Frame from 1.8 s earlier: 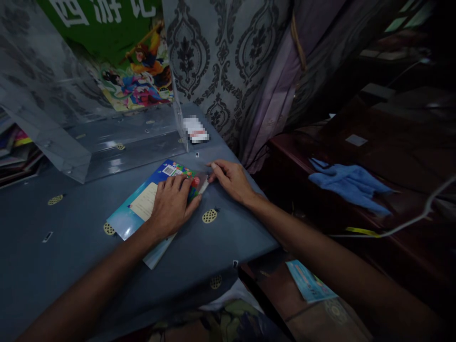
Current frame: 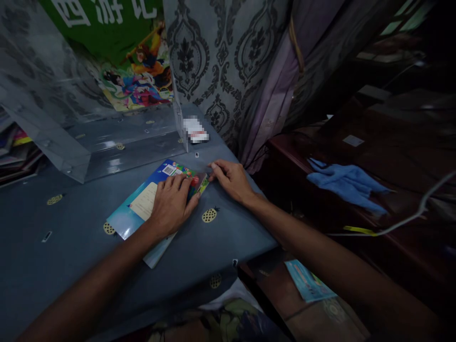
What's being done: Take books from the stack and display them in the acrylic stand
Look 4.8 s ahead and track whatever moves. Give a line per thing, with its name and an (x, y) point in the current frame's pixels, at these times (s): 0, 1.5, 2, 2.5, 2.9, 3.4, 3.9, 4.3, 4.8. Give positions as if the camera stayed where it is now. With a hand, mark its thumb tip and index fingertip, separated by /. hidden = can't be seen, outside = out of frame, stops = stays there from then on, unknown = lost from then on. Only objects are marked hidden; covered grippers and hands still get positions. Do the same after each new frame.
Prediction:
blue children's book with fish cover: (156, 208) (156, 208) (156, 208) (156, 208) (157, 208) (156, 208) (159, 209) (161, 212) (166, 196)
left hand: (198, 192)/(193, 180) (197, 192)/(193, 181) (198, 191)/(193, 180) (200, 195)/(193, 180) (195, 190)/(193, 179) (198, 195)/(197, 182) (192, 192)/(191, 180) (166, 183)/(157, 176) (150, 172)/(141, 172)
right hand: (210, 165)/(205, 172) (212, 164)/(205, 170) (209, 167)/(206, 175) (209, 167)/(206, 175) (209, 166)/(206, 173) (209, 167)/(206, 175) (205, 177)/(205, 185) (197, 181)/(191, 180) (182, 164)/(172, 161)

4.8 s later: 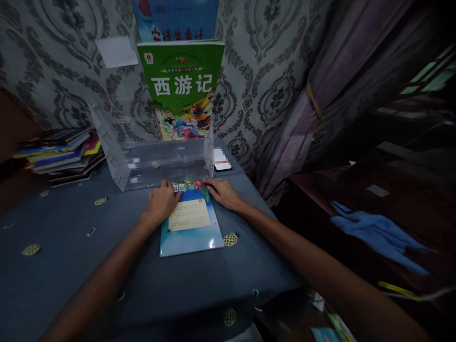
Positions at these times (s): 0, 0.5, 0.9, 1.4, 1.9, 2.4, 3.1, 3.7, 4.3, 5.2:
left hand: (180, 190)/(171, 189) (190, 192)/(197, 184) (200, 192)/(205, 184) (217, 238)/(218, 214) (221, 250)/(216, 227) (221, 248)/(217, 229) (218, 244)/(218, 231) (219, 245)/(218, 229) (203, 254)/(207, 227) (203, 253)/(207, 227)
right hand: (207, 187)/(199, 184) (211, 185)/(201, 181) (209, 185)/(200, 179) (204, 186)/(200, 179) (202, 194)/(199, 183) (221, 221)/(210, 215) (228, 230)/(217, 229) (223, 246)/(218, 247) (224, 248)/(218, 249) (191, 196)/(193, 182)

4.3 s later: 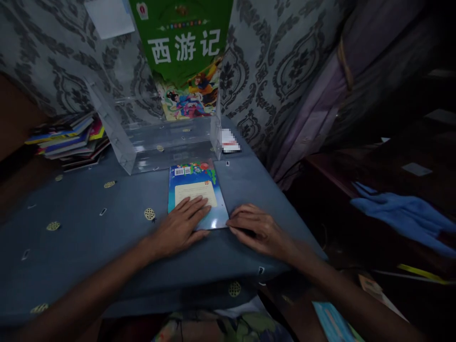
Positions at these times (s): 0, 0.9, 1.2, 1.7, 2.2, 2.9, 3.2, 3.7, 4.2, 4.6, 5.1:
left hand: (209, 234)/(213, 209) (209, 232)/(214, 209) (195, 206)/(196, 190) (183, 181)/(181, 170) (191, 179)/(190, 169) (211, 177)/(214, 169) (212, 177)/(214, 170) (227, 206)/(231, 190) (239, 242)/(249, 216) (240, 243)/(248, 217) (238, 246)/(250, 229)
right hand: (231, 228)/(225, 229) (197, 179)/(199, 165) (197, 179)/(200, 164) (199, 178)/(200, 163) (204, 175)/(202, 164) (212, 165)/(206, 158) (211, 166)/(205, 159) (210, 167)/(204, 164) (204, 178)/(202, 164) (198, 177)/(200, 165) (198, 179)/(201, 165)

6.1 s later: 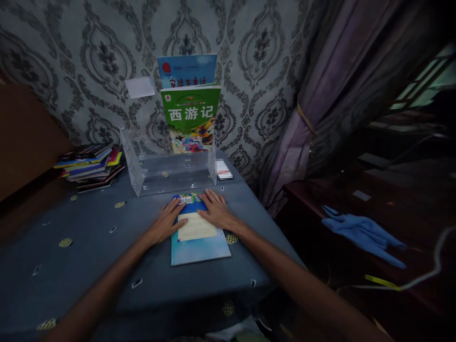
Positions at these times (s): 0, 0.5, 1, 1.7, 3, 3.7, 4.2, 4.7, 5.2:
blue children's book with fish cover: (197, 226) (201, 237) (208, 275) (207, 292) (199, 223) (201, 223) (202, 226) (200, 225) (198, 219)
left hand: (186, 220)/(185, 204) (188, 228)/(188, 210) (190, 260)/(192, 234) (172, 311)/(185, 271) (185, 232)/(177, 213) (189, 205)/(183, 195) (188, 205)/(185, 194) (193, 206)/(194, 195) (220, 253)/(233, 239)
right hand: (198, 211)/(200, 195) (199, 219)/(200, 202) (208, 253)/(206, 227) (234, 294)/(216, 256) (214, 232)/(222, 234) (211, 212)/(212, 215) (202, 200)/(201, 191) (205, 192)/(201, 187) (202, 193)/(201, 188)

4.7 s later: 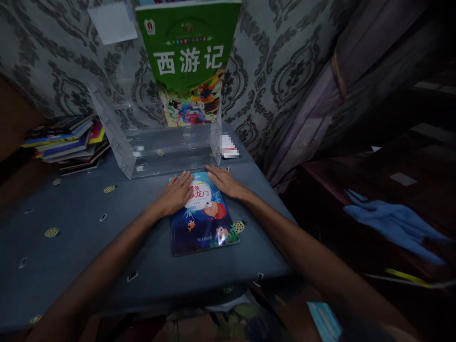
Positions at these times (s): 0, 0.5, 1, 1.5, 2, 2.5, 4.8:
left hand: (193, 189)/(194, 177) (224, 245)/(239, 228) (224, 250)/(243, 242) (224, 250)/(233, 237) (210, 224)/(213, 221) (183, 208)/(179, 193) (182, 196)/(184, 192)
right hand: (206, 174)/(202, 166) (203, 175)/(201, 168) (202, 181)/(202, 169) (205, 188)/(202, 178) (210, 221)/(202, 204) (202, 196)/(204, 179) (220, 191)/(219, 187)

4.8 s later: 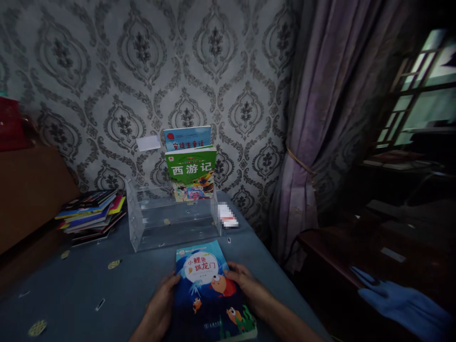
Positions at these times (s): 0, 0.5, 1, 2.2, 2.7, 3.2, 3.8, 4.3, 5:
blue children's book with fish cover: (209, 288) (209, 286) (205, 284) (199, 268) (199, 270) (199, 271) (199, 248) (198, 242) (197, 232)
right hand: (222, 269)/(222, 264) (220, 269)/(219, 265) (216, 264)/(214, 261) (212, 255)/(209, 252) (213, 260)/(207, 253) (213, 260)/(207, 254) (217, 245)/(213, 236) (218, 245)/(217, 244) (215, 233)/(214, 232)

